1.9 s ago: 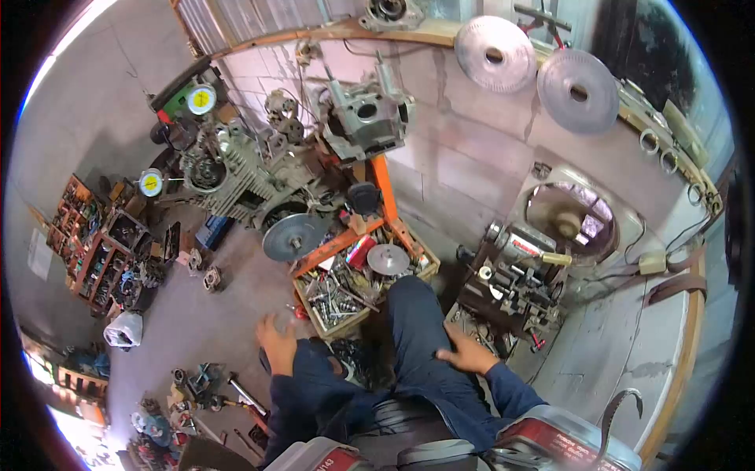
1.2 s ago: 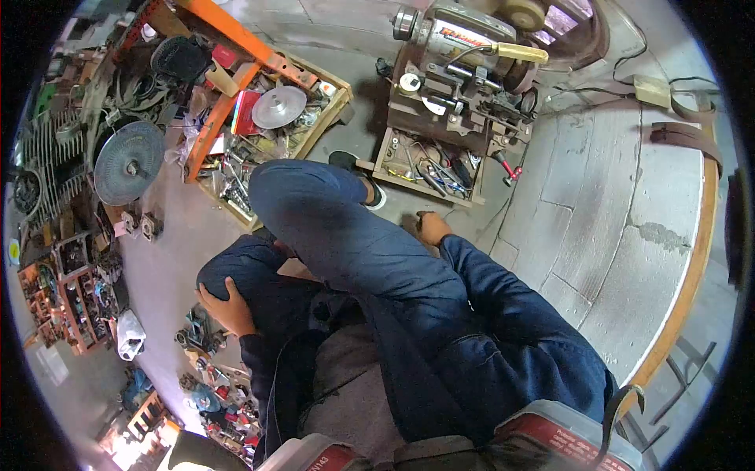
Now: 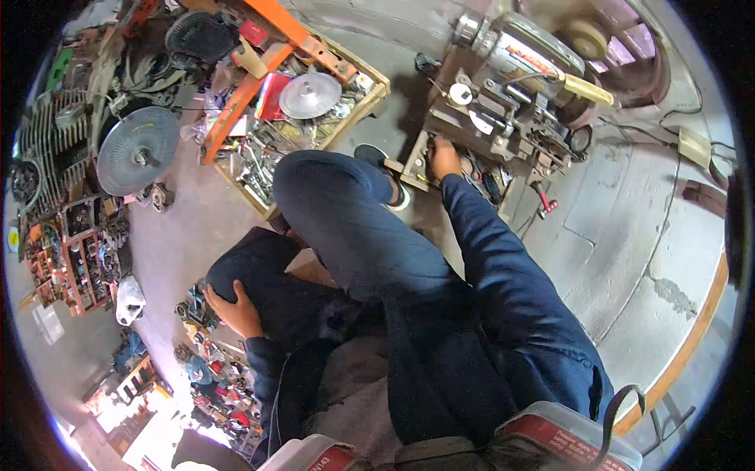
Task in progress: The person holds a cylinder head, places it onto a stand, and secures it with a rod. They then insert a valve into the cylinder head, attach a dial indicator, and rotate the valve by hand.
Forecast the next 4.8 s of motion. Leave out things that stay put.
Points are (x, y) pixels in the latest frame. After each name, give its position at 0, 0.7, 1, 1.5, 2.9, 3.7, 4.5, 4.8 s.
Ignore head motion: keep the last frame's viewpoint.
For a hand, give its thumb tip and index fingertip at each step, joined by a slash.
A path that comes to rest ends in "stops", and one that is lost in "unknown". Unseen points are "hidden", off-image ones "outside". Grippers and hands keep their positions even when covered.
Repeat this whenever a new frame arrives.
left hand: (235, 281)/(208, 285) (236, 286)/(206, 289) (236, 291)/(206, 293) (235, 287)/(204, 288) (232, 290)/(201, 292) (227, 294)/(201, 298) (151, 266)/(144, 260) unknown
right hand: (432, 148)/(435, 145) (435, 140)/(433, 139) (432, 133)/(432, 136) (400, 129)/(398, 137) unknown

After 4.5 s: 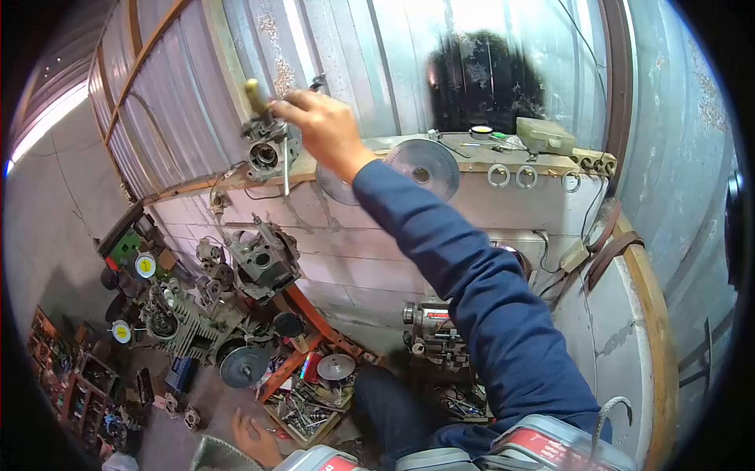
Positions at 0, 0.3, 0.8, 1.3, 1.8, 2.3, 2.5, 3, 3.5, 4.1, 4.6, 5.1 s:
valve spring compressor with yellow handle and red arms: (278, 120) (226, 214) (240, 217) (242, 220) (244, 225) (247, 225) (237, 228) (235, 230) (219, 229) (212, 236) (224, 232) (243, 225)
left hand: (253, 413)/(250, 409) (187, 280)/(185, 268) (193, 226)/(209, 227) (217, 228)/(224, 226) (220, 229)/(226, 225) (220, 229)/(222, 227) (220, 232)/(216, 231) (216, 229)/(220, 228) (206, 235)/(218, 229) (206, 243)/(210, 232) (214, 238)/(220, 235) (222, 234)/(219, 230)
right hand: (297, 116)/(277, 110) (244, 211)/(217, 204) (250, 217)/(227, 214) (248, 225)/(220, 203) (254, 224)/(249, 206) (254, 226)/(251, 212) (255, 217)/(255, 210) (461, 111)/(459, 101) (495, 159)/(490, 156) (496, 150)/(487, 148) (516, 102)/(501, 87) (434, 149)/(425, 144)

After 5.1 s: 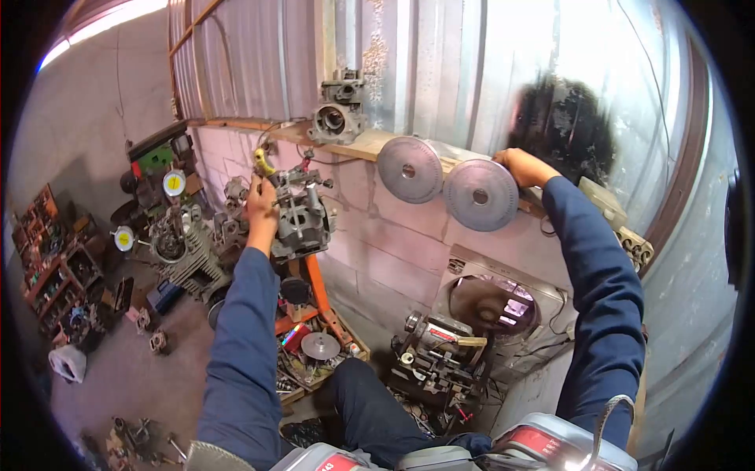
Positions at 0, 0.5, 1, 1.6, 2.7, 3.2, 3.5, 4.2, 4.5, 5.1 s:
valve spring compressor with yellow handle and red arms: (287, 179) (291, 178) (285, 179) (294, 179) (294, 178) (295, 176) (303, 180) (286, 174) (288, 179) (289, 168)
left hand: (264, 180)/(262, 175) (266, 177)/(263, 172) (266, 177)/(261, 171) (268, 177)/(268, 179) (271, 177)/(262, 173) (271, 176)/(266, 176) (277, 177)/(264, 172) (272, 183)/(267, 171) (270, 190)/(273, 193) unknown
right hand: (500, 177)/(493, 169) (505, 167)/(500, 162) (527, 161)/(529, 160) (498, 174)/(495, 167) (490, 168)/(487, 162) (506, 151)/(499, 144) (430, 134)/(428, 134) (307, 171)/(305, 162) (308, 171)/(309, 163) (303, 177)/(309, 178)

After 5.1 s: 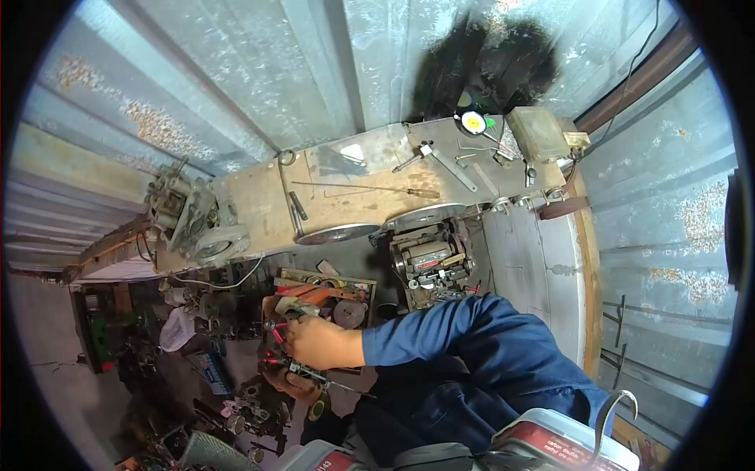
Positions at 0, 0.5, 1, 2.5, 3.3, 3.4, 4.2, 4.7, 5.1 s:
valve spring compressor with yellow handle and red arms: (289, 363) (292, 364) (289, 358) (301, 351) (306, 371) (304, 371) (303, 376) (276, 372) (276, 378)
right hand: (304, 357)/(301, 346) (300, 357)/(299, 347) (306, 352)/(299, 343) (358, 232)/(348, 218) (293, 389)/(289, 384) (295, 387)/(290, 383) (290, 388)/(282, 380) (290, 378)/(285, 375) (285, 381)/(281, 380)

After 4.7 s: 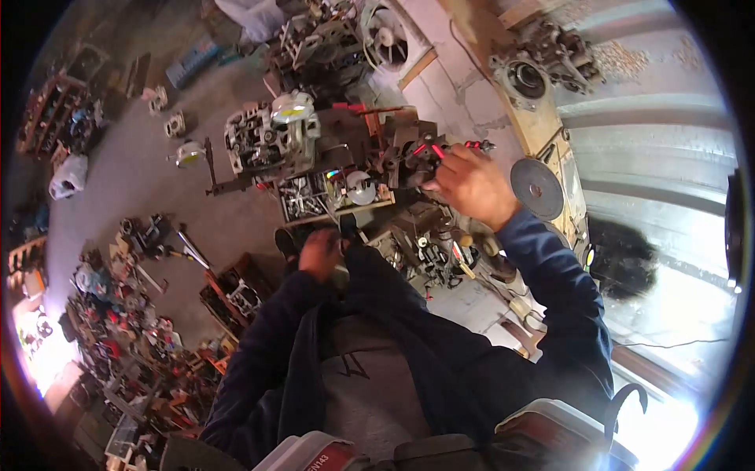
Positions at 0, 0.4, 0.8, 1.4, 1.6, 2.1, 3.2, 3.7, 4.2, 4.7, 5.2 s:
valve spring compressor with yellow handle and red arms: (441, 167) (433, 168) (438, 177) (445, 200) (457, 206) (453, 177) (455, 154) (453, 166) (456, 164) (451, 165) (449, 166)
left hand: (337, 246)/(330, 232) (307, 301)/(298, 304) (289, 254)/(282, 258) (301, 239)/(295, 232) (311, 242)/(300, 242) (378, 250)/(374, 244) (423, 173)/(418, 156) (420, 177)/(415, 164) stops
right hand: (440, 187)/(446, 181) (432, 181)/(442, 177) (431, 177)/(440, 174) (430, 185)/(447, 178) (427, 185)/(447, 171) (452, 172)/(467, 148) (457, 186)/(460, 169) (453, 198)/(461, 185) (489, 216)/(497, 206) (473, 181)/(485, 167) (473, 191)/(485, 179)

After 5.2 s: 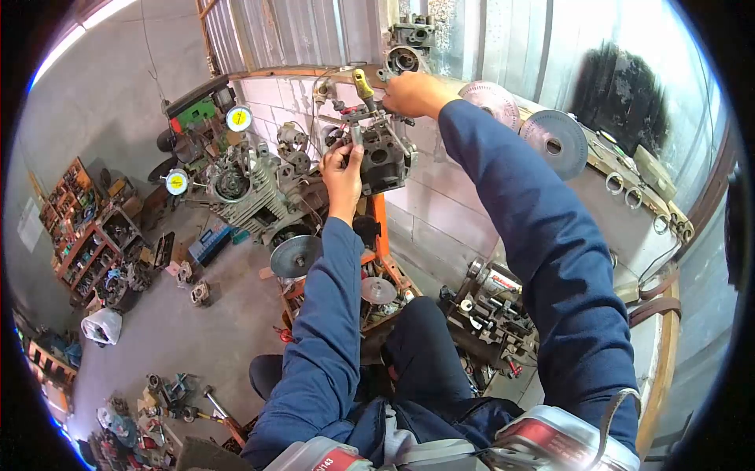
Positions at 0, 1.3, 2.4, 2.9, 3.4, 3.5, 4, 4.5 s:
valve spring compressor with yellow handle and red arms: (366, 112) (368, 114) (369, 107) (365, 108) (361, 108) (360, 109) (350, 104) (357, 106)
left hand: (361, 150)/(355, 148) (346, 125)/(360, 126) (365, 146)/(351, 142) unknown
right hand: (387, 102)/(399, 101) (393, 119)/(388, 125) (342, 119)/(346, 109) unknown

